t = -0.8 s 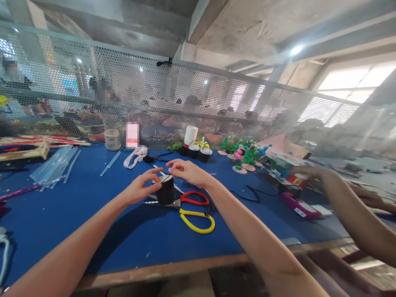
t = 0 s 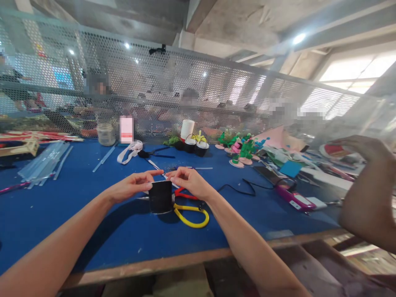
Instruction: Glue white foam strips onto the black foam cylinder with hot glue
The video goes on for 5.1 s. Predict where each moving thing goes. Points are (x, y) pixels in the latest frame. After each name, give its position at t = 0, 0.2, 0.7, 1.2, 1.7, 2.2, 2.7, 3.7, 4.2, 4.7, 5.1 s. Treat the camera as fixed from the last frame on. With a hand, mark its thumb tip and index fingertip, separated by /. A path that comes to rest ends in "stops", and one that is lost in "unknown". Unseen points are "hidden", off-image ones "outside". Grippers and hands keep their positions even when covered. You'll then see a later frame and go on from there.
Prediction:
black foam cylinder with white inside: (161, 196) (162, 197) (160, 200) (160, 195) (160, 191) (161, 189) (161, 193) (159, 182) (157, 179) stops
blue hot glue gun: (183, 171) (183, 171) (183, 171) (183, 171) (183, 171) (183, 171) (184, 169) (185, 167) (182, 170) (178, 179) (179, 179)
left hand: (154, 185)/(152, 189) (154, 186)/(152, 189) (164, 193)/(159, 193) (162, 190)/(157, 192) (162, 188)/(160, 190) (160, 187)/(158, 188) (159, 189)/(156, 189) (157, 181)/(153, 181) (155, 177)/(151, 178) stops
right hand: (170, 179)/(176, 182) (170, 182)/(176, 183) (166, 185)/(171, 188) (169, 182)/(173, 187) (166, 184)/(170, 190) (165, 182)/(171, 186) (168, 160)/(167, 162) (191, 172)/(190, 169) (177, 178)/(179, 182) (176, 185)/(176, 188) (177, 184)/(177, 187)

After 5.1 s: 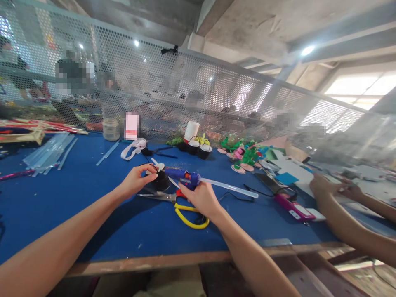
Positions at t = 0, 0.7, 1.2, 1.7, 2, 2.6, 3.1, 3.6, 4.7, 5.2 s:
blue hot glue gun: (184, 177) (182, 179) (186, 174) (187, 173) (186, 174) (187, 173) (188, 170) (187, 171) (188, 172) (190, 164)
right hand: (180, 183)/(180, 186) (179, 184)/(179, 187) (182, 181)/(182, 187) (181, 180)/(182, 187) (181, 181)/(182, 187) (181, 180)/(185, 189) (182, 177)/(188, 189) (182, 178)/(189, 191) (182, 180)/(188, 191) (185, 172)/(188, 172)

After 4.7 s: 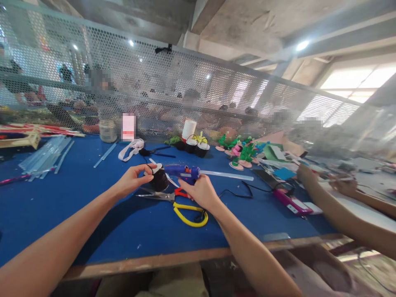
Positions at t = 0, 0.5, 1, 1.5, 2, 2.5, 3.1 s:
black foam cylinder with white inside: (158, 177) (158, 178) (158, 178) (160, 183) (160, 187) (161, 188) (162, 190)
blue hot glue gun: (185, 172) (187, 163) (185, 169) (192, 171) (192, 171) hidden hidden
left hand: (157, 176)/(150, 177) (156, 176)/(150, 177) (156, 181)/(155, 181) (157, 183)/(156, 186) (160, 178)/(154, 180) stops
right hand: (179, 179)/(186, 190) (183, 171)/(186, 171) (188, 167)/(189, 174) (149, 165)/(151, 176) (175, 166)/(177, 171) (173, 169)/(176, 173) (170, 172)/(176, 175)

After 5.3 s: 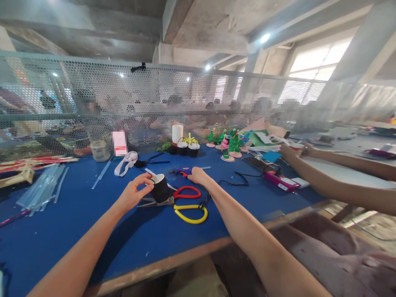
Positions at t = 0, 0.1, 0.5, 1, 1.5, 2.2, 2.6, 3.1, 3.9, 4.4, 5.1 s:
blue hot glue gun: hidden hidden (186, 162) (175, 175) (171, 179) (173, 179) (175, 176) (174, 178) (176, 176) (180, 170) (186, 173)

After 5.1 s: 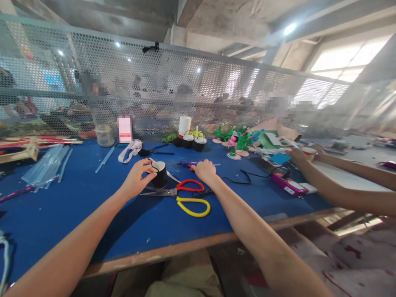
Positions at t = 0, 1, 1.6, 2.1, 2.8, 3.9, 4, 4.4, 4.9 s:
black foam cylinder with white inside: (159, 174) (165, 186) (164, 190) (162, 192) (163, 189) (164, 192) (166, 190) (167, 185) (163, 176)
left hand: (155, 173)/(156, 175) (160, 176)/(158, 180) (161, 178)/(157, 183) (163, 184)/(158, 183) (165, 175)/(160, 182) (161, 184)/(159, 186) (162, 182)/(160, 184) (164, 185)/(163, 187) (160, 174)/(159, 176)
right hand: (190, 164)/(191, 169) (171, 166)/(178, 169) (170, 174)/(176, 176) (168, 177)/(175, 179) (169, 173)/(174, 175) (164, 167)/(166, 167) (161, 162)/(163, 162) (177, 157)/(179, 161) (196, 171)/(193, 169)

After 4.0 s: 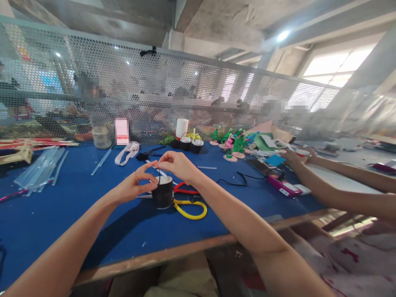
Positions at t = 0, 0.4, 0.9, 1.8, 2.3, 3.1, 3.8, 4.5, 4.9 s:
black foam cylinder with white inside: (163, 192) (164, 187) (160, 179) stops
blue hot glue gun: (191, 168) (189, 167) (188, 167) (183, 167) (175, 175) (178, 172) (177, 173) (181, 168) (182, 168)
left hand: (158, 185)/(157, 187) (161, 187)/(160, 189) (157, 177)/(156, 179) (152, 174)/(150, 178) (152, 174)/(151, 177) (153, 174)/(148, 178) stops
right hand: (158, 164)/(160, 165) (174, 159)/(176, 163) (193, 173)/(191, 172) (177, 176)/(180, 182) (174, 181)/(174, 182) (176, 178)/(177, 182) (176, 178)/(176, 183) (178, 175)/(183, 184) (179, 175)/(183, 184)

